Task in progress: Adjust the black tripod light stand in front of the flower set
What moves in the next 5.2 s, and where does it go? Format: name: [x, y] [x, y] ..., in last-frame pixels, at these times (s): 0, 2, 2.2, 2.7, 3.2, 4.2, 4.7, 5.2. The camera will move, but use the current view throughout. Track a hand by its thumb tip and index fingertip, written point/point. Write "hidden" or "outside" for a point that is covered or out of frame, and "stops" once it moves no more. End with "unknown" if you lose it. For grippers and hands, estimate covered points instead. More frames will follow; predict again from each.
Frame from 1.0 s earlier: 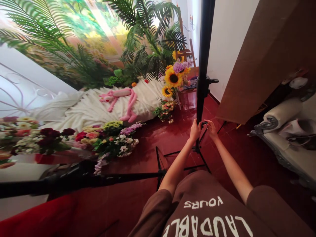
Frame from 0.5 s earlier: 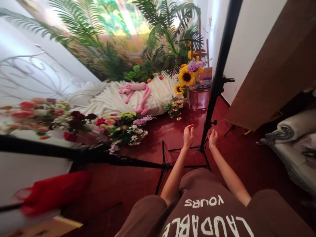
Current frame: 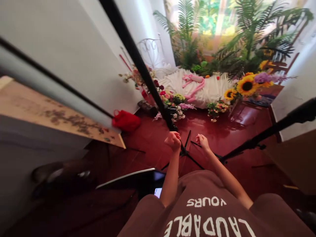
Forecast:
black tripod light stand: [160, 105] [163, 105] [161, 102] [162, 107] [162, 108] [161, 105] [165, 114] [165, 114]
left hand: [170, 132]/[177, 135] [159, 119]/[169, 116] [163, 117]/[169, 117] [165, 118]/[170, 118] stops
right hand: [198, 133]/[197, 138] [149, 110]/[157, 113] [144, 101]/[152, 106] [166, 129]/[175, 128] [170, 129]/[177, 133] [172, 128]/[177, 135] [185, 135]/[184, 141] [235, 147]/[230, 151]

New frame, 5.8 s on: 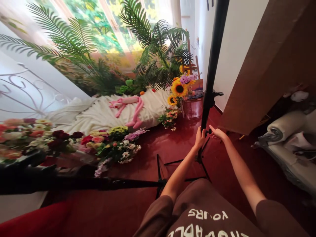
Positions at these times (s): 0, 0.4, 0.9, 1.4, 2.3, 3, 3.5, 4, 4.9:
right hand: [209, 125]/[210, 134] [207, 126]/[209, 132] [208, 131]/[209, 127] [209, 135]/[208, 131] [208, 131]/[209, 125] [199, 116]/[201, 115] [200, 128]/[203, 122] [210, 130]/[210, 130] [211, 129]/[209, 131]

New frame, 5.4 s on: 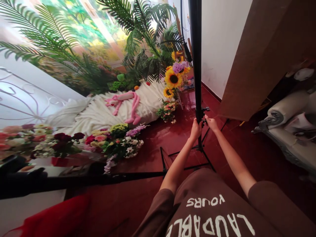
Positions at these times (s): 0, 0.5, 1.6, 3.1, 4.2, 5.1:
black tripod light stand: [198, 102] [194, 127] stops
black tripod light stand: [84, 181] [84, 181] [51, 181] [41, 193] [46, 190] [54, 191]
left hand: [202, 121]/[200, 119] [192, 126]/[192, 124] [75, 191]/[102, 175] unknown
right hand: [205, 114]/[206, 124] [202, 127]/[203, 136] [110, 177]/[127, 178] [77, 197]/[84, 181] [107, 178]/[116, 188] [105, 180]/[120, 194]

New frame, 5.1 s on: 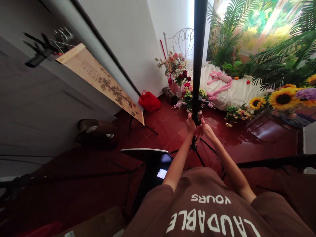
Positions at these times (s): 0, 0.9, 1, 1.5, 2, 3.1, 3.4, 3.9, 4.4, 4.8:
black tripod light stand: [274, 163] [274, 163] outside outside outside outside outside outside outside outside
black tripod light stand: [196, 102] [202, 113] stops
left hand: [190, 114]/[195, 116] [267, 157]/[268, 155] [280, 165]/[280, 159] [283, 166]/[283, 161] [280, 166]/[282, 160] [289, 164]/[286, 163] stops
right hand: [202, 119]/[195, 132] [288, 177]/[279, 175] [294, 175]/[286, 174] [288, 172]/[289, 171] [285, 164]/[287, 163] [300, 174]/[298, 166] [296, 176]/[294, 169] [301, 172]/[293, 167] [289, 161]/[285, 164] [297, 176]/[293, 170]

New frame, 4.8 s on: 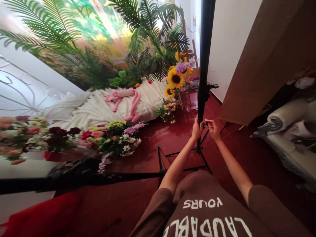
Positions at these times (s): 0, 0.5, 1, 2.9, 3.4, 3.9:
black tripod light stand: [201, 102] [202, 102] [201, 103] [182, 145] stops
black tripod light stand: [94, 179] [94, 179] [94, 179] [55, 176] [30, 192] [40, 185]
right hand: [209, 123]/[206, 121] [209, 120]/[206, 121] [208, 114]/[205, 122] [78, 202]/[91, 186] outside [68, 203]/[88, 178]

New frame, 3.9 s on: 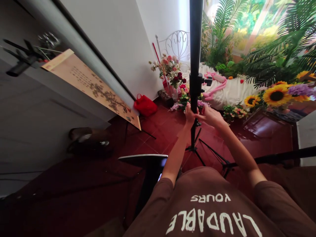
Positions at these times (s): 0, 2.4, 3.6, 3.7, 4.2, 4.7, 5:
black tripod light stand: [276, 158] outside outside outside outside outside outside
black tripod light stand: [194, 99] [193, 111] stops
right hand: [192, 116]/[201, 113] [290, 163]/[290, 172] [288, 168]/[289, 164] [287, 167]/[288, 164] [280, 177]/[279, 172] outside [311, 141]/[309, 144]

